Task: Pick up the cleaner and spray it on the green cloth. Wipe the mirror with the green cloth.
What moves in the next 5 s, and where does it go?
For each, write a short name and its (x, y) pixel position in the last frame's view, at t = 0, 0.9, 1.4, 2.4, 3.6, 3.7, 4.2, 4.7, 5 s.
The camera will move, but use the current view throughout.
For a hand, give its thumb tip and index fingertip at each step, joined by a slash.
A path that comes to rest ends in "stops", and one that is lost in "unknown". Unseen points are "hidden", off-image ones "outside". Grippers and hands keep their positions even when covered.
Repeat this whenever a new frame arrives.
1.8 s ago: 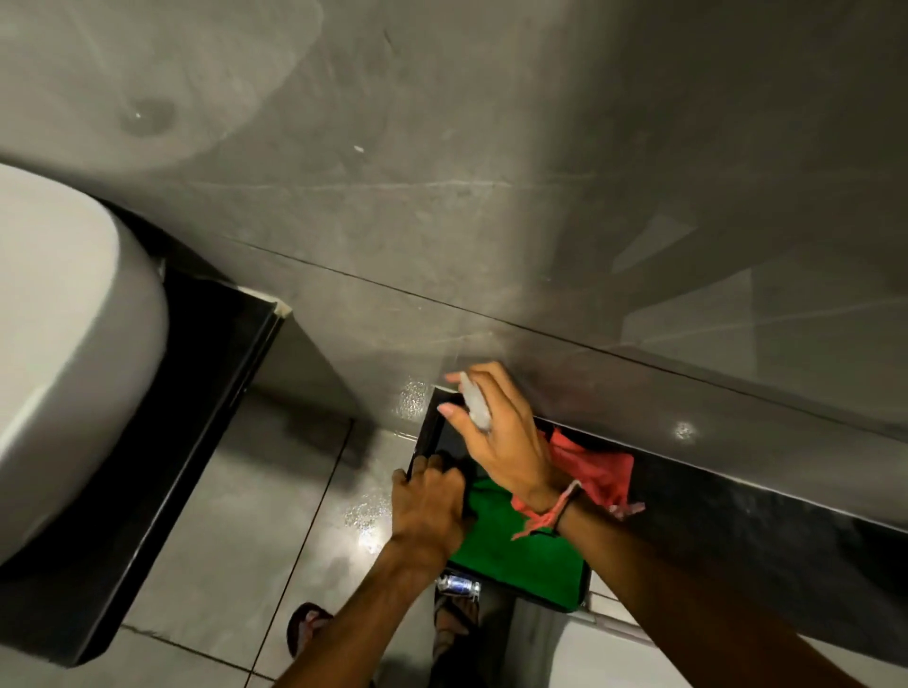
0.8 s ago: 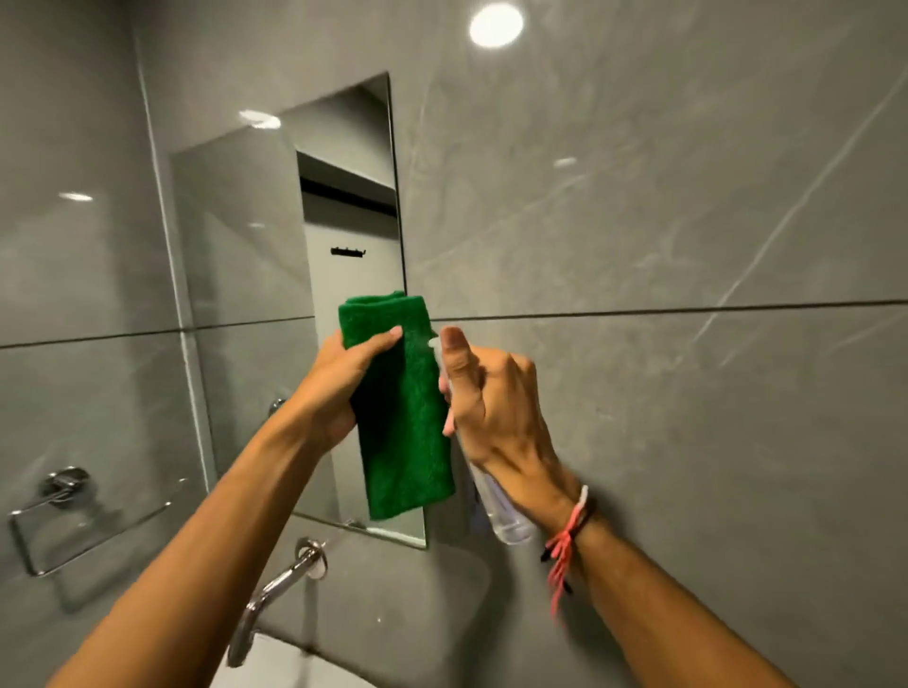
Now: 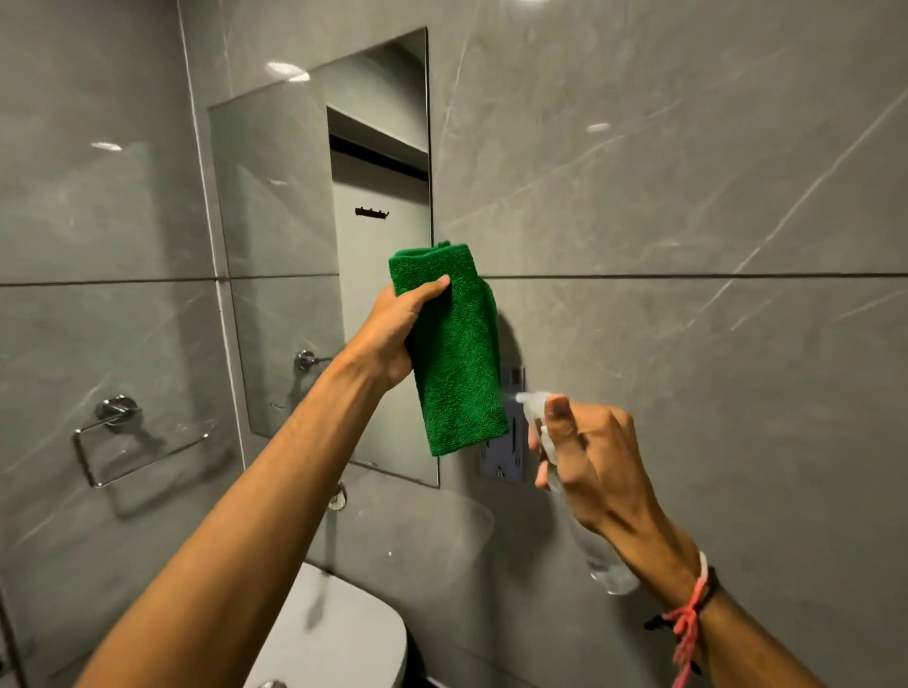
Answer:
clear spray bottle: (575, 496) outside outside stops
green cloth: (453, 349) (533, 677) (506, 635) (277, 91) (246, 325) (271, 394) (327, 200) (326, 290) (369, 430)
left hand: (453, 286)/(456, 283) (532, 647)/(530, 627) (512, 603)/(509, 583) (227, 36)/(229, 6) (247, 317)/(227, 314) (265, 386)/(245, 388) (330, 175)/(301, 159) (338, 286)/(317, 260) (367, 421)/(343, 421)
right hand: (573, 397)/(521, 436) outside outside/(569, 686) (433, 125)/(463, 62) (432, 155)/(441, 73) (432, 152)/(440, 70) (456, 161)/(466, 81) stops

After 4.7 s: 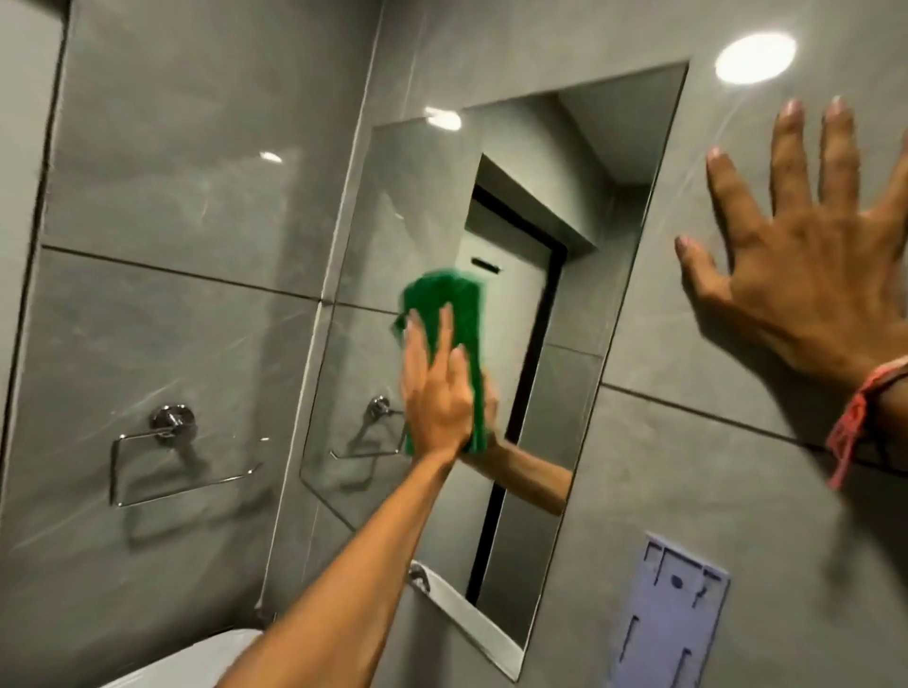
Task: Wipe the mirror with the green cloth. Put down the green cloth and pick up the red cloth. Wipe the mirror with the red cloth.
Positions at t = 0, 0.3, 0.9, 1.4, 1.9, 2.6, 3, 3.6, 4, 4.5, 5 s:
green cloth: (444, 355) (442, 556) (692, 94) (837, 147) outside outside outside outside outside hidden hidden
red cloth: outside outside outside outside outside outside outside outside outside outside (502, 504)
left hand: (456, 351)/(440, 312) (441, 535)/(409, 520) (741, 99)/(733, 23) (805, 201)/(761, 91) (880, 600)/(840, 525) outside outside outside outside outside (464, 465)/(526, 466)
right hand: (688, 236)/(742, 135) (687, 229)/(738, 133) (778, 104)/(844, 64) (857, 94)/(897, 87) outside outside outside outside outside outside/(637, 685) (574, 500)/(601, 510)

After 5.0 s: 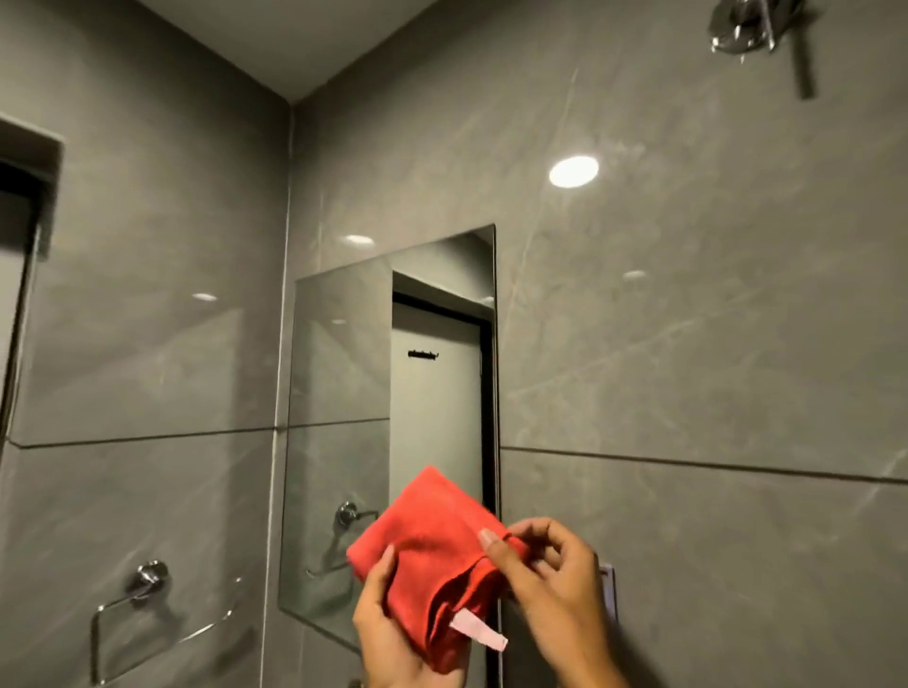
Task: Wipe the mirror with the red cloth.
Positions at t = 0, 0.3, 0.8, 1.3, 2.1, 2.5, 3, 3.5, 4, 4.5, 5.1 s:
red cloth: (436, 563) (386, 370) (417, 243) (299, 370) (374, 383) (444, 307) (361, 616) (445, 319) (420, 583) (440, 436) (561, 239)
left hand: (402, 541)/(452, 530) (335, 344)/(368, 324) (424, 242)/(418, 214) (301, 357)/(285, 346) (381, 364)/(363, 349) (459, 327)/(452, 292) (371, 609)/(346, 599) (473, 320)/(452, 289) (448, 612)/(420, 570) (474, 406)/(431, 392) (581, 283)/(537, 200)
right hand: (483, 545)/(503, 547) (510, 342)/(528, 310) (494, 299)/(499, 241) (496, 303)/(499, 245) (517, 311)/(534, 246) (500, 322)/(506, 266) (500, 321)/(505, 266) (499, 319)/(504, 259) (515, 398)/(518, 334) (515, 385)/(532, 331) (585, 218)/(587, 241)

